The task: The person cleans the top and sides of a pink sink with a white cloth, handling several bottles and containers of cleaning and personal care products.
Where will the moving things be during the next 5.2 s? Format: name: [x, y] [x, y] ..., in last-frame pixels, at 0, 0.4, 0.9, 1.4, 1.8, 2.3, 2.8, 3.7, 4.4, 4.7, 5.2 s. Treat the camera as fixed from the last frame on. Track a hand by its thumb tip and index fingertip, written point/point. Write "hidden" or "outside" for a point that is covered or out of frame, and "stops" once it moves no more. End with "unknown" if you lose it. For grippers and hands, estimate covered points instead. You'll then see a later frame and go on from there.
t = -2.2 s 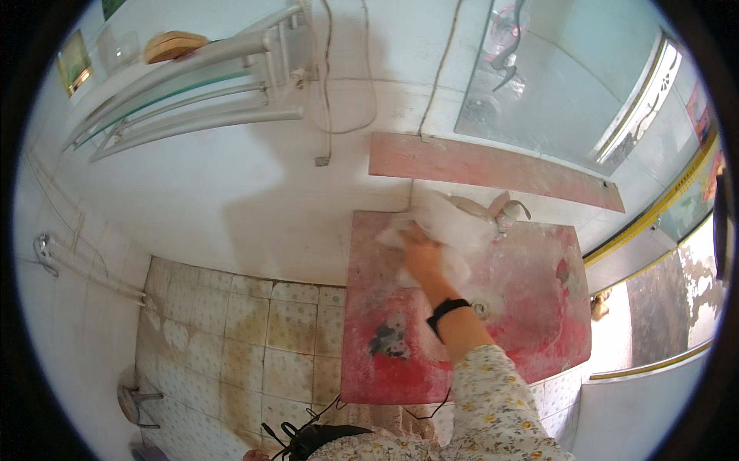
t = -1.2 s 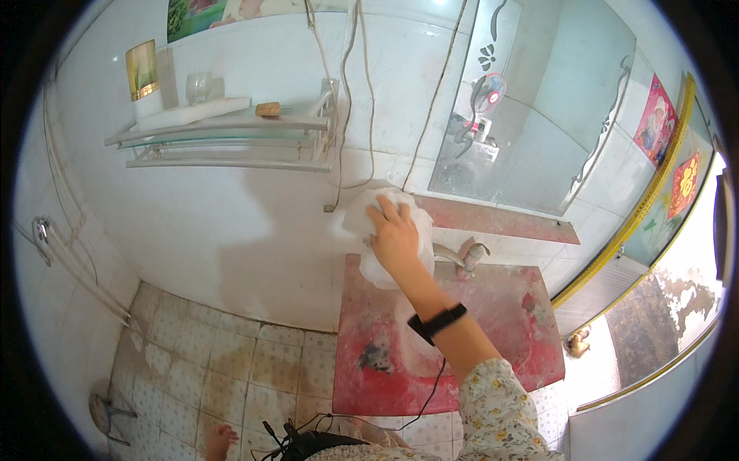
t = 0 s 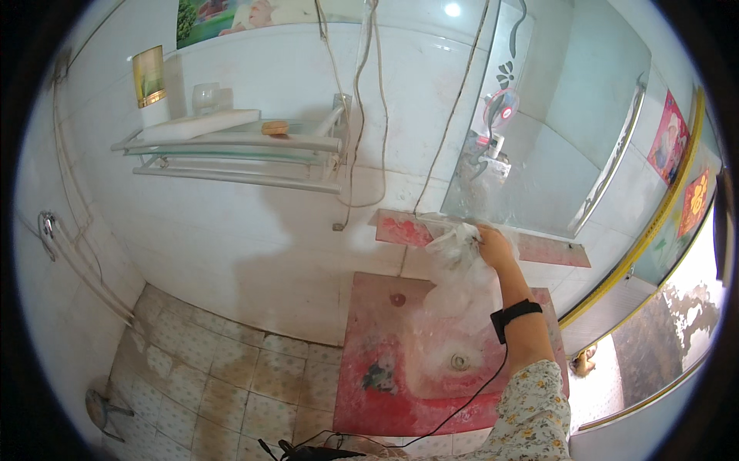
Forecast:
white cloth: [460, 263] [433, 248] [478, 266] [463, 357] [498, 381] [525, 379] [532, 340] [538, 291] hidden hidden hidden
long red glass shelf: [508, 242] [508, 242] [508, 242] [508, 242] [508, 242] [508, 242] [508, 242] [553, 249] [501, 329] [488, 355] [463, 376]
left hand: [234, 458]/[234, 457] [229, 452]/[229, 451] [225, 451]/[224, 450] [201, 410]/[202, 411] [256, 396]/[258, 390] [396, 367]/[398, 357] [424, 285]/[419, 277] [415, 239]/[414, 237] [412, 344]/[410, 344] [401, 378]/[402, 376] [379, 398]/[381, 398]
right hand: [475, 238]/[473, 227] [385, 239]/[377, 219] [480, 265]/[478, 249] [489, 332]/[488, 317] [529, 359]/[530, 347] [551, 358]/[550, 349] [554, 317]/[557, 307] [559, 272]/[557, 268] unknown

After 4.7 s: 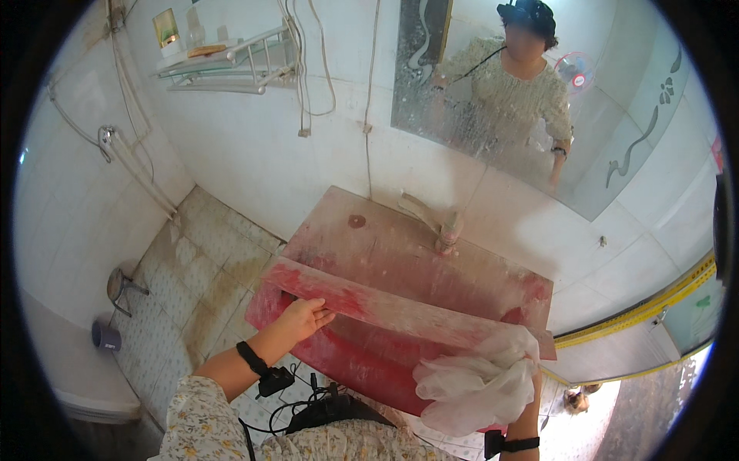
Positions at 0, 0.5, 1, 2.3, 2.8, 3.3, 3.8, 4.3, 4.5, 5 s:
white cloth: hidden hidden [454, 392] [330, 319] [417, 344] [515, 366] [477, 353] [516, 365] [501, 354] [503, 354]
long red glass shelf: [404, 315] [386, 333] [390, 337] [410, 343] [395, 338] [401, 338] [402, 340] [411, 340] stops
left hand: [320, 298]/[323, 297] [300, 311]/[304, 313] [288, 314]/[299, 321] [271, 305]/[261, 291] [266, 297]/[255, 287] [259, 292]/[250, 286] [318, 329]/[325, 299] [338, 344]/[354, 310] stops

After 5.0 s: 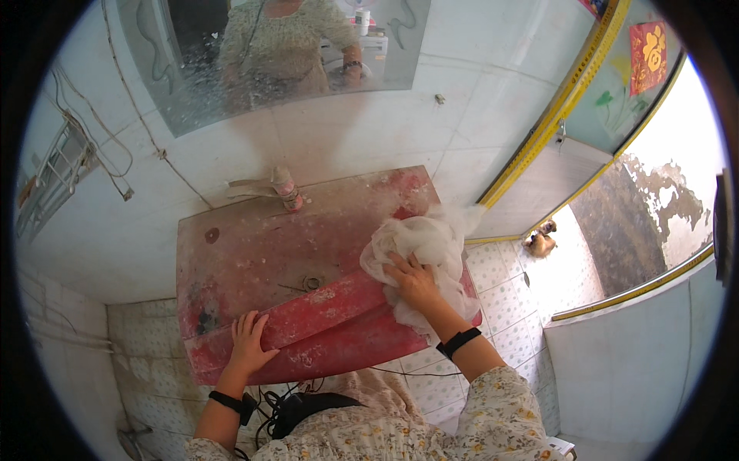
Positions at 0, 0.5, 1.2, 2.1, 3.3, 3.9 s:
white cloth: [421, 259] [440, 266] [403, 333] [424, 317] [408, 297] [464, 299]
long red glass shelf: [333, 303] [336, 306] [342, 303] [396, 305] [382, 296] [368, 307]
left hand: [275, 350]/[265, 315] [277, 357]/[270, 324] [269, 340]/[269, 303] [300, 317]/[318, 305] [308, 291]/[305, 288] [329, 295]/[322, 296]
right hand: [406, 274]/[397, 257] [425, 271]/[421, 254] [413, 299]/[404, 305] [437, 275]/[430, 277] [373, 306]/[377, 275] [485, 263]/[491, 245]

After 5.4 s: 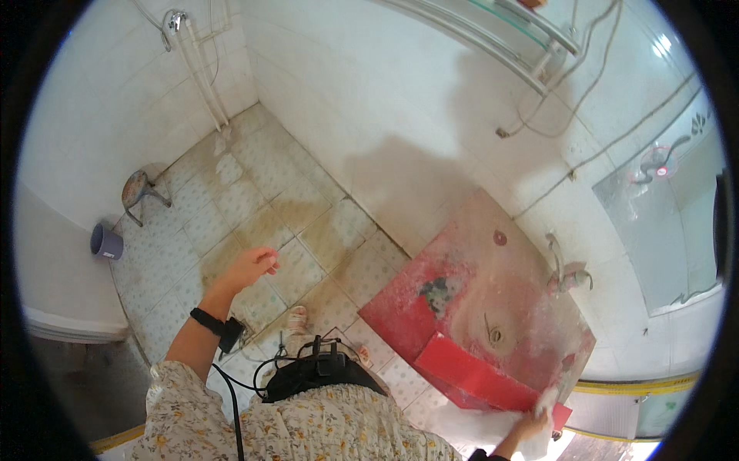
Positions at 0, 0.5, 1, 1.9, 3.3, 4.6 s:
white cloth: [502, 424] [474, 458] [477, 430] [477, 414] [501, 390] [495, 395]
left hand: [282, 255]/[285, 255] [283, 227]/[288, 229] [304, 221]/[308, 224] [293, 210]/[297, 214] [294, 232]/[297, 235] [301, 246]/[305, 247]
right hand: [536, 416]/[549, 411] outside [456, 420]/[465, 421] [466, 412]/[478, 411] [456, 384]/[473, 356] [474, 377]/[478, 355]

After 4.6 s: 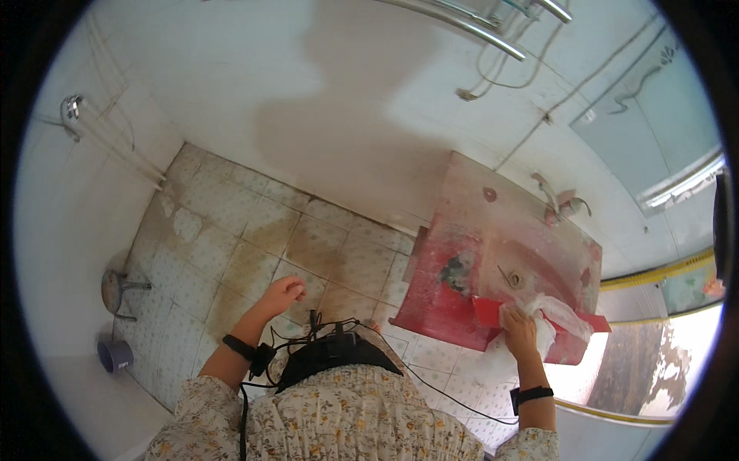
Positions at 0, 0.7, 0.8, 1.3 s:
left hand: [295, 286]/[299, 284] [280, 283]/[284, 281] [279, 283]/[284, 281] [277, 274]/[282, 272]
right hand: [503, 324]/[499, 305] [497, 319]/[496, 300] [498, 321]/[500, 302] [509, 313]/[521, 295]

